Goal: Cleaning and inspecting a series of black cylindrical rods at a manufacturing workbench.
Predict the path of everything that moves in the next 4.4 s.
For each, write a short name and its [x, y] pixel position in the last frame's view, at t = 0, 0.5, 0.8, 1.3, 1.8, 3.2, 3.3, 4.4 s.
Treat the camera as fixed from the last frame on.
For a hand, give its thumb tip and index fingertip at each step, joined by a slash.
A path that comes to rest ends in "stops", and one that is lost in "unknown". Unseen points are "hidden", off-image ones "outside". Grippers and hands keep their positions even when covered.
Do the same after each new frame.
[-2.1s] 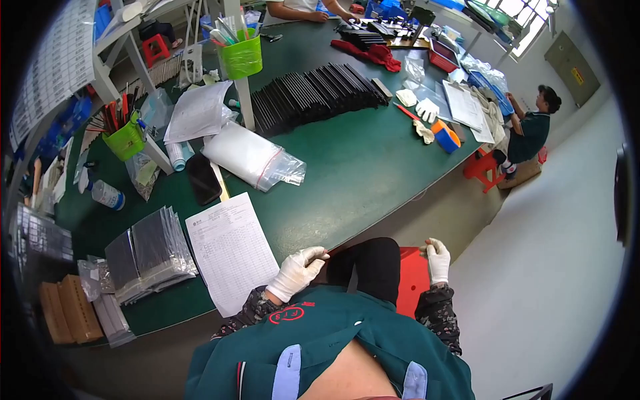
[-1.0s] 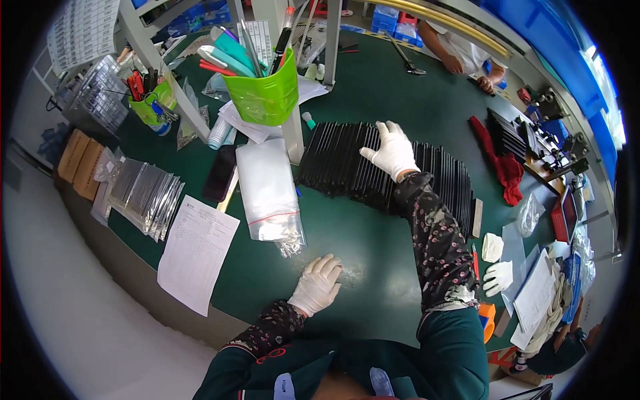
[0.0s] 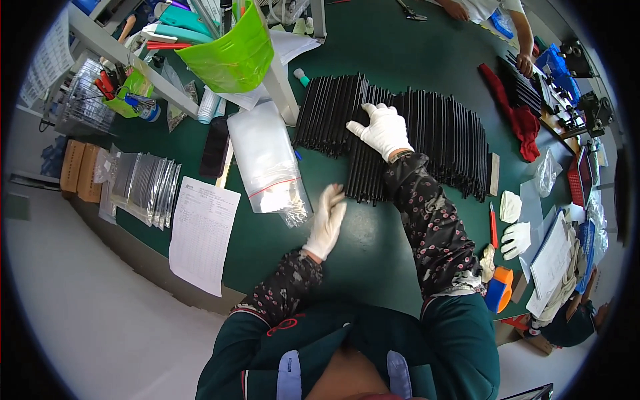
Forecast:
bunch of black rods: [370, 160] [370, 156] [365, 188] [384, 267] [373, 266] [381, 262] stops
left hand: [342, 204]/[334, 184] [368, 159]/[373, 165] [358, 199]/[359, 195] [377, 286]/[371, 275] [335, 266]/[312, 268] [303, 219]/[298, 216] [302, 221]/[297, 218] [304, 231]/[301, 226]
right hand: [348, 127]/[365, 109] [374, 163]/[379, 171] [360, 202]/[359, 197] [377, 289]/[381, 280] [396, 280]/[413, 288] [379, 346]/[381, 343] [379, 344]/[382, 341] [405, 306]/[403, 307]

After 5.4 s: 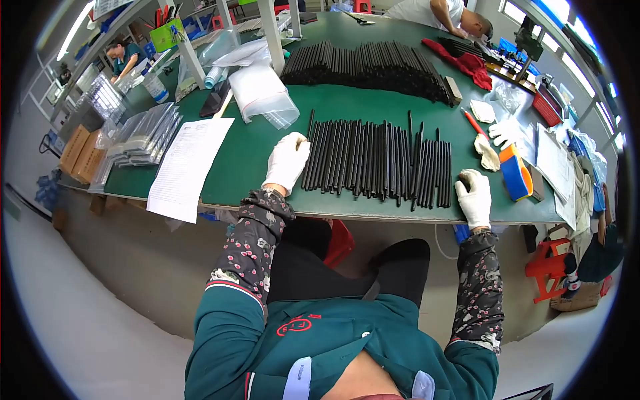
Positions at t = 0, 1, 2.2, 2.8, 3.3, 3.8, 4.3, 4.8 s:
bunch of black rods: [377, 162] [378, 163] [397, 174] [402, 176] [401, 181] [395, 175] [396, 174] [388, 173]
left hand: [306, 143]/[303, 144] [302, 148]/[299, 147] [421, 169]/[437, 123] [439, 179]/[443, 138] [437, 165]/[445, 146] [415, 203]/[434, 164] [426, 179]/[435, 142] [390, 207]/[404, 179]
right hand: [458, 184]/[462, 177] [441, 181]/[447, 169] [469, 197]/[469, 179] [464, 197]/[465, 180] [464, 200]/[462, 180] [449, 212]/[454, 181] [463, 198]/[466, 179] [465, 202]/[467, 182]

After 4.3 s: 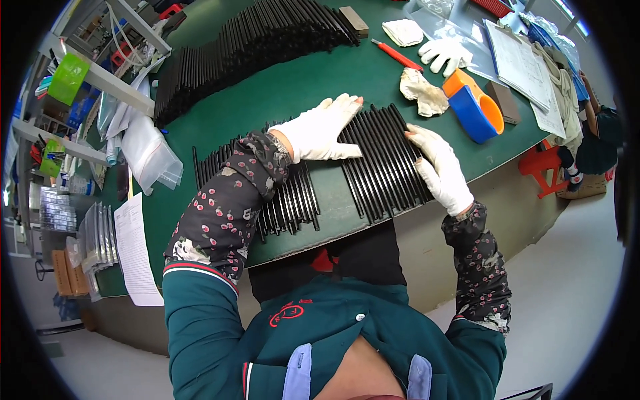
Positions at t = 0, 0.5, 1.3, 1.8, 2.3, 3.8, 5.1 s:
bunch of black rods: [315, 172] [303, 178] [286, 181] [278, 176] [269, 179] [274, 188] [261, 207]
left hand: [358, 156]/[355, 100] [318, 221]/[328, 172] [278, 246]/[279, 192] [233, 252]/[224, 203] [206, 181]/[197, 165] [216, 174]/[207, 148] [227, 276]/[207, 227]
right hand: [413, 164]/[410, 136] [417, 167]/[413, 138] [312, 221]/[298, 172] [256, 225]/[233, 186] [254, 228]/[229, 193] [232, 197]/[220, 161] [239, 267]/[214, 225]

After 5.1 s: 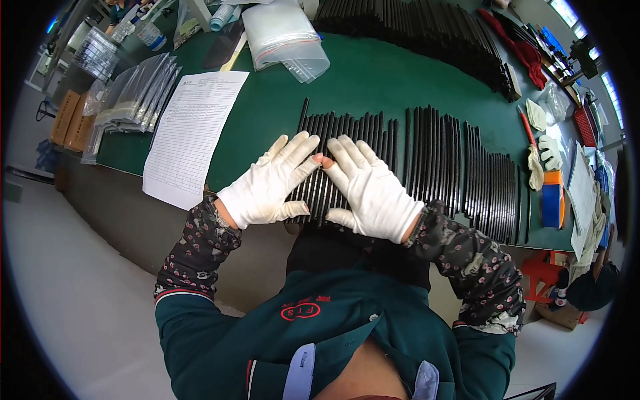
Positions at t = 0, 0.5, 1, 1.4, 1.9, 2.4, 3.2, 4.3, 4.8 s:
bunch of black rods: [400, 172] [388, 170] [381, 169] [373, 184] [379, 168] [391, 171] [394, 172] [385, 169] [389, 173]
printed paper form: [192, 135] [192, 135] [192, 135] [192, 135] [198, 140] [137, 96] [246, 7] [242, 15] [242, 15]
single thin black rod: hidden hidden hidden hidden hidden hidden [164, 130] [178, 124] [193, 120]
left hand: [311, 217]/[324, 155] [350, 256]/[379, 204] [333, 251]/[355, 204] [269, 209]/[252, 167] [177, 184]/[179, 182] [115, 162]/[118, 158] [212, 33]/[225, 39] [182, 138]/[178, 141] [210, 147]/[203, 148]
right hand: [329, 214]/[331, 159] [367, 91]/[346, 92] [309, 85]/[292, 90] [319, 176]/[299, 137] [326, 190]/[305, 150] [323, 189]/[304, 151] [318, 200]/[297, 162] [321, 190]/[302, 150] [320, 191]/[302, 151]

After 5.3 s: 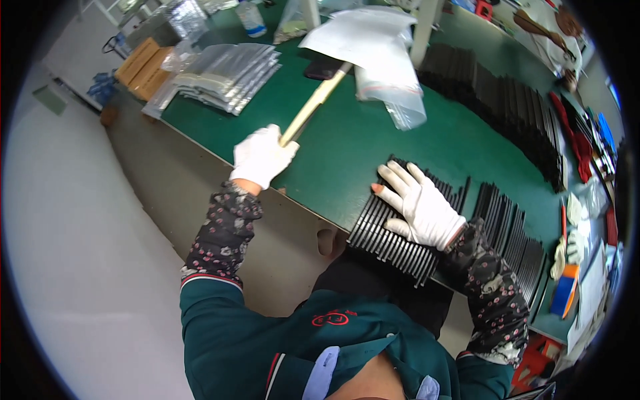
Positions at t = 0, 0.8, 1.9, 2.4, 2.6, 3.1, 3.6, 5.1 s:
single thin black rod: [304, 125] [293, 139] stops
left hand: [292, 147]/[275, 141] [354, 271]/[381, 213] [394, 297]/[437, 259] [404, 317]/[449, 285] [424, 302]/[459, 273] [424, 309]/[458, 272] [445, 311]/[476, 286] [368, 247]/[377, 197]
right hand: [384, 229]/[378, 186] [399, 232]/[399, 190] [427, 249]/[438, 203] [463, 198]/[460, 170] [467, 182]/[459, 169] [493, 220]/[499, 193] [505, 200]/[497, 181] [420, 303]/[442, 251]

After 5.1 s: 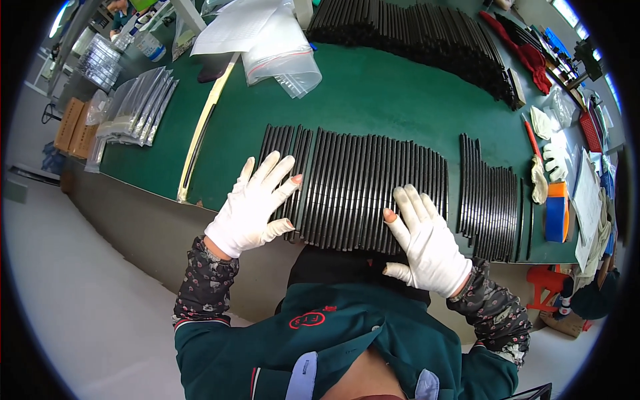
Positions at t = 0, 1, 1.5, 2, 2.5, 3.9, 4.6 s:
bunch of black rods: [385, 192] [386, 197] [405, 196] [411, 195] [402, 196] [387, 187] [390, 188]
left hand: [299, 231]/[298, 174] [278, 226]/[278, 168] [267, 222]/[270, 155] [435, 157]/[455, 122] [455, 173]/[458, 136] [450, 265]/[472, 232] [460, 255]/[479, 224]
right hand: [383, 273]/[388, 211] [402, 274]/[422, 223] [438, 265]/[464, 222] [515, 231]/[527, 214] [498, 208]/[509, 197] [488, 159]/[484, 153] [485, 158]/[480, 155]

